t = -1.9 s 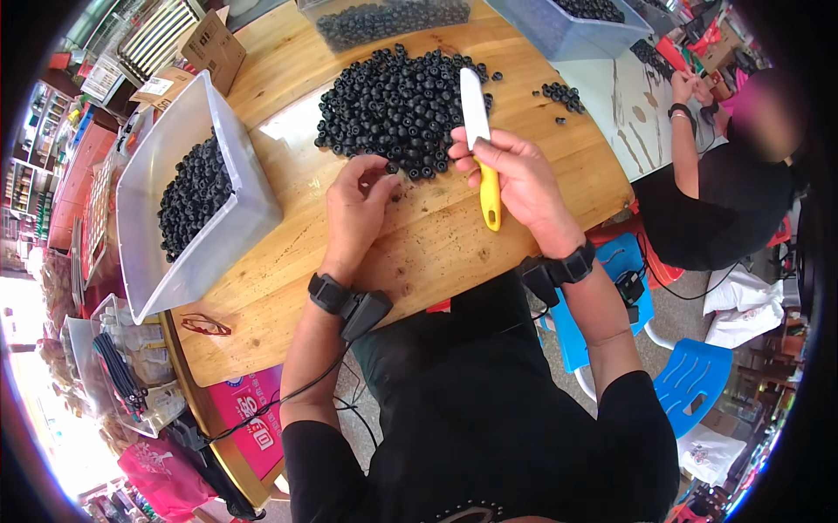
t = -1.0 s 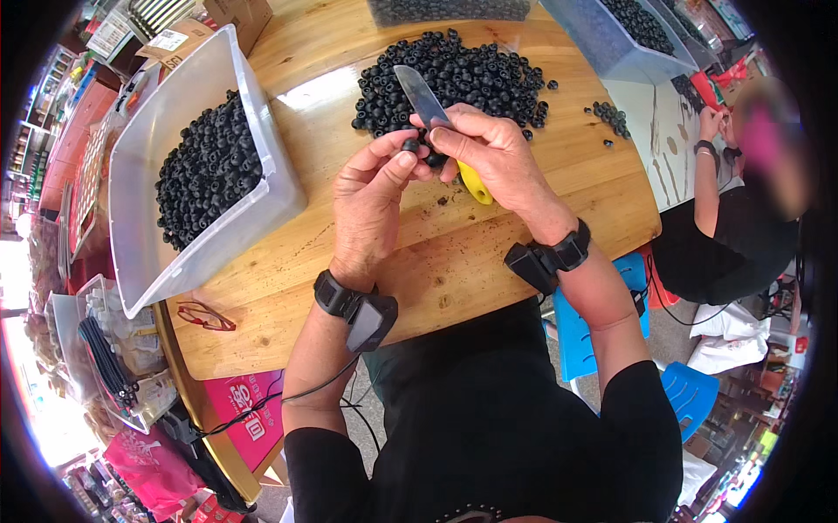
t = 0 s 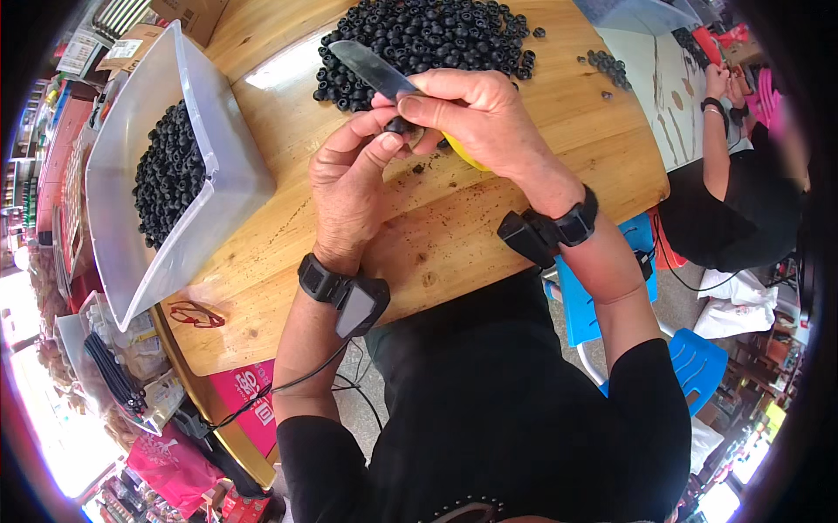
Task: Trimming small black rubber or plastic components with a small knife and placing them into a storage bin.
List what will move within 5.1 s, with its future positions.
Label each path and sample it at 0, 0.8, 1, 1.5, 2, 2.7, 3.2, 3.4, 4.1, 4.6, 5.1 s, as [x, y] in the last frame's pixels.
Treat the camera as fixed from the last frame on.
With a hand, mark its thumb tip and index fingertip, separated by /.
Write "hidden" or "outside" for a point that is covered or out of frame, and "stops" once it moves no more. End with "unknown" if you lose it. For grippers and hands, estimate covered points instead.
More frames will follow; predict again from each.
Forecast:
small knife with yellow handle: [412, 99] [411, 109] [401, 111] [423, 90] [429, 83] [539, 56] [526, 70] [511, 72] [461, 106] [461, 108] [469, 100]
small black rubber component: [395, 127] [385, 123] [381, 126] [385, 125] [378, 125] hidden hidden hidden hidden hidden hidden
small black rubber component: hidden hidden hidden hidden hidden hidden hidden [431, 128] [420, 115] [408, 100] [410, 107]
left hand: [397, 139]/[396, 110] [386, 135]/[385, 107] [384, 134]/[384, 107] [384, 136]/[391, 103] [375, 143]/[377, 107] [269, 127]/[269, 113] [444, 144]/[430, 136] [431, 137]/[429, 119] [426, 126]/[419, 99] [409, 114]/[399, 82] [402, 113]/[405, 86]
right hand: [404, 107]/[385, 97] [405, 119]/[380, 98] [397, 121]/[376, 101] [416, 91]/[388, 84] [422, 76]/[392, 69] [545, 34]/[515, 14] [530, 53]/[503, 36] [511, 62]/[485, 47] [456, 114]/[437, 99] [455, 114]/[432, 96] [464, 109]/[442, 85]

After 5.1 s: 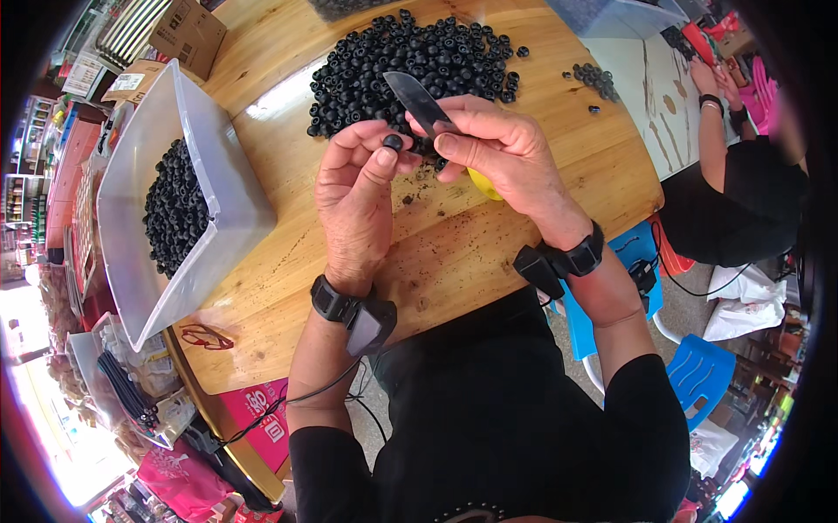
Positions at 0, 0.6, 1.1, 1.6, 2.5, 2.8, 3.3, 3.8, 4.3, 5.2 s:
small knife with yellow handle: [446, 132] [430, 136] [432, 137] [441, 139] [428, 141] [440, 132] [430, 131] [457, 118] [468, 109] [502, 80]
small black rubber component: [392, 143] [407, 148] [409, 146] [417, 152] [411, 155] [422, 155] [416, 154] [411, 159] [369, 160] hidden
left hand: [384, 149]/[386, 122] [410, 161]/[399, 129] [404, 159]/[403, 135] [411, 164]/[413, 136] [409, 163]/[413, 137] [418, 163]/[420, 137] [413, 164]/[418, 139] [405, 171]/[414, 139] [369, 174]/[363, 140] [442, 175]/[425, 178]
right hand: [442, 141]/[420, 120] [428, 153]/[409, 127] [431, 151]/[412, 128] [440, 150]/[418, 124] [428, 151]/[409, 130] [435, 144]/[417, 124] [427, 144]/[410, 128] [456, 113]/[426, 102] [467, 93]/[441, 82] [500, 70]/[481, 57]

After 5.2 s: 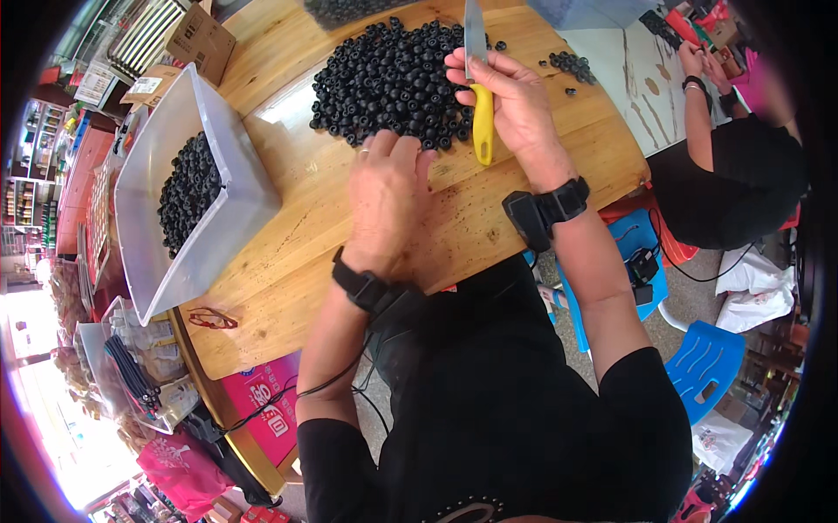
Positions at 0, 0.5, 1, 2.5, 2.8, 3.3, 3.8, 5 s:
small knife with yellow handle: [478, 69] [467, 84] [434, 111] [425, 118] [434, 109] [424, 109] [439, 105] [421, 118]
small black rubber component: hidden [423, 134] [415, 126] [412, 130] [425, 131] [417, 130] [415, 129] [408, 127]
left hand: [429, 156]/[413, 159] [425, 145]/[417, 130] [418, 139]/[414, 112] [415, 139]/[412, 115] [424, 140]/[421, 116] [414, 141]/[408, 113] [418, 142]/[415, 108] [411, 138]/[406, 114]
right hand: [474, 60]/[458, 52] [464, 70]/[447, 62] [430, 115]/[411, 100] [423, 121]/[408, 109] [427, 112]/[412, 103] [421, 121]/[405, 106] [435, 103]/[414, 96] [420, 124]/[403, 105]

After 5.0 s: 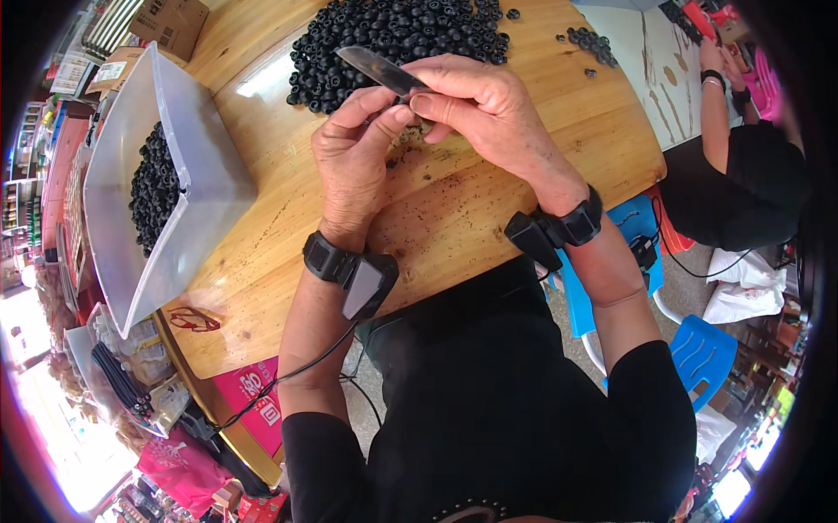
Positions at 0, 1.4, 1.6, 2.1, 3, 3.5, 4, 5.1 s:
small knife with yellow handle: [420, 93] [466, 65] [467, 53] [501, 33] [466, 65] [388, 72] [385, 93] [364, 81]
small black rubber component: [403, 102] [168, 125] hidden hidden hidden hidden hidden hidden
small black rubber component: hidden hidden hidden hidden [384, 99] [356, 90] [345, 85] [348, 94]
left hand: [406, 115]/[401, 87] [189, 123]/[172, 101] [141, 159]/[123, 147] [454, 129]/[439, 124] [392, 113]/[381, 87] [361, 100]/[345, 73] [348, 94]/[344, 70] [350, 106]/[341, 76]
right hand: [418, 100]/[398, 77] [460, 51]/[436, 37] [465, 44]/[441, 29] [497, 23]/[478, 5] [461, 55]/[440, 39] [380, 80]/[361, 67] [382, 100]/[365, 89] [363, 88]/[339, 67]

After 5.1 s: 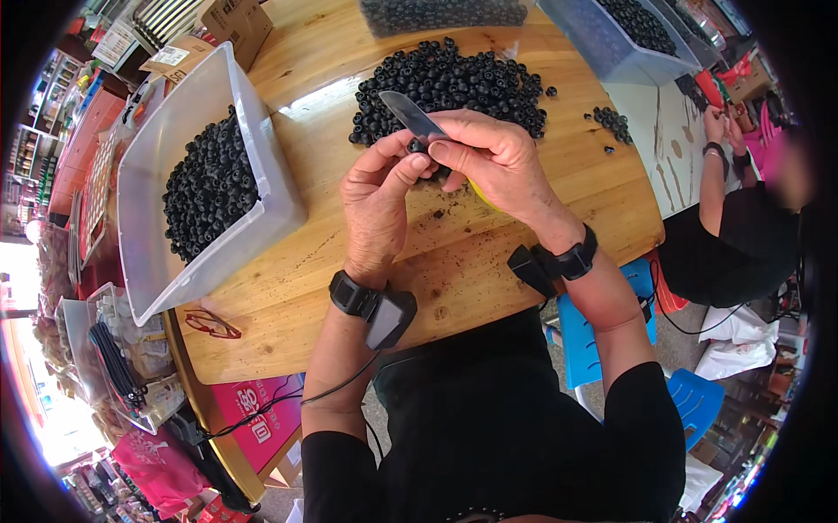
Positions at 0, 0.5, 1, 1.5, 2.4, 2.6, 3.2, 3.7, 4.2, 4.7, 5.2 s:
small knife with yellow handle: [439, 140] [441, 146] [453, 146] [451, 137] [463, 129] [462, 129] [477, 116] [507, 94] [504, 93] [467, 129] [447, 145]
small black rubber component: [416, 146] [421, 151] [431, 155] [438, 158] [432, 154] [433, 155] [386, 141] hidden hidden hidden hidden
left hand: [417, 157]/[413, 129] [422, 160]/[422, 139] [434, 164]/[435, 143] [438, 168]/[440, 145] [429, 163]/[438, 133] [430, 167]/[439, 134] [390, 151]/[374, 133] [241, 158]/[228, 143] [413, 184]/[404, 173] [424, 172]/[431, 150] [405, 169]/[418, 144]
right hand: [437, 146]/[419, 123] [439, 153]/[421, 130] [447, 146]/[432, 132] [446, 143]/[433, 135] [459, 129]/[438, 120] [459, 129]/[438, 120] [471, 101]/[451, 93] [505, 79]/[484, 64] [504, 77]/[486, 65] [462, 128]/[442, 118] [446, 151]/[430, 138]

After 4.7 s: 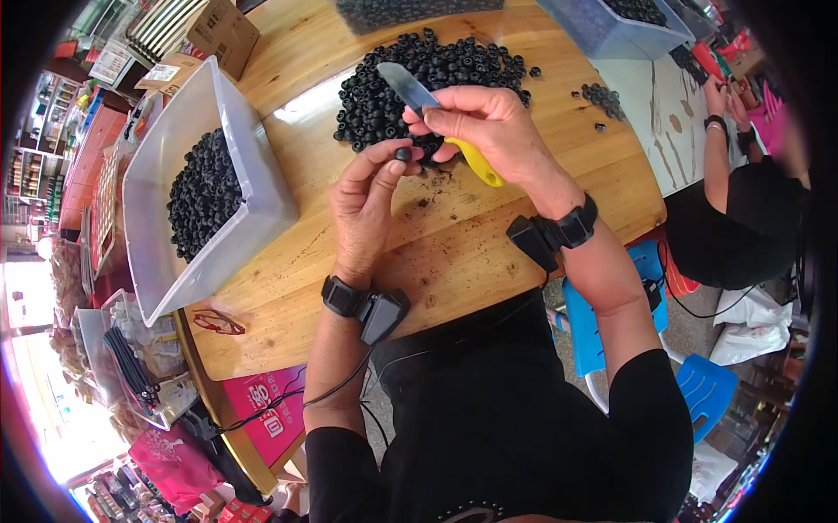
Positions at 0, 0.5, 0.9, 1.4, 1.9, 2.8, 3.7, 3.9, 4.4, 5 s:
small knife with yellow handle: [437, 116] [417, 134] [416, 138] [416, 143] [412, 139] [413, 148] [407, 154] [404, 145] [426, 120] [438, 107]
small black rubber component: [402, 154] [390, 153] [399, 152] [394, 155] [403, 162] [396, 160] [394, 164] [398, 166] [397, 170] [371, 172]
left hand: [401, 162]/[406, 141] [379, 162]/[391, 135] [397, 165]/[399, 136] [388, 166]/[394, 136] [401, 172]/[399, 143] [400, 171]/[396, 143] [400, 173]/[401, 147] [402, 176]/[403, 149] [394, 187]/[406, 141] [381, 188]/[377, 151]
right hand: [431, 115]/[412, 108] [416, 140]/[400, 129] [413, 146]/[396, 129] [414, 151]/[396, 138] [410, 150]/[395, 138] [410, 150]/[392, 140] [407, 162]/[389, 148] [406, 158]/[393, 145] [426, 120]/[403, 110] [434, 97]/[414, 88]

